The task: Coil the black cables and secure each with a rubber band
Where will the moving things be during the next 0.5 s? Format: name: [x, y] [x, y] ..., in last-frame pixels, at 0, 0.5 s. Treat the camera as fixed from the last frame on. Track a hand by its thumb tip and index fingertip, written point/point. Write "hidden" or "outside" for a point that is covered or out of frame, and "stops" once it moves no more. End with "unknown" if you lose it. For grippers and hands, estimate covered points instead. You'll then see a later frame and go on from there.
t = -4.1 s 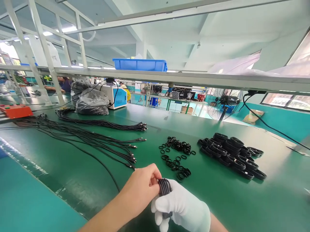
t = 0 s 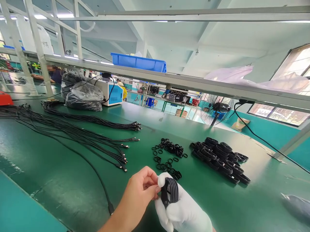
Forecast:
coiled black cable: [170, 192] [165, 200]
left hand: [163, 186]/[160, 186] [160, 184]/[170, 180]
right hand: [171, 214]/[161, 189] [171, 199]/[148, 188]

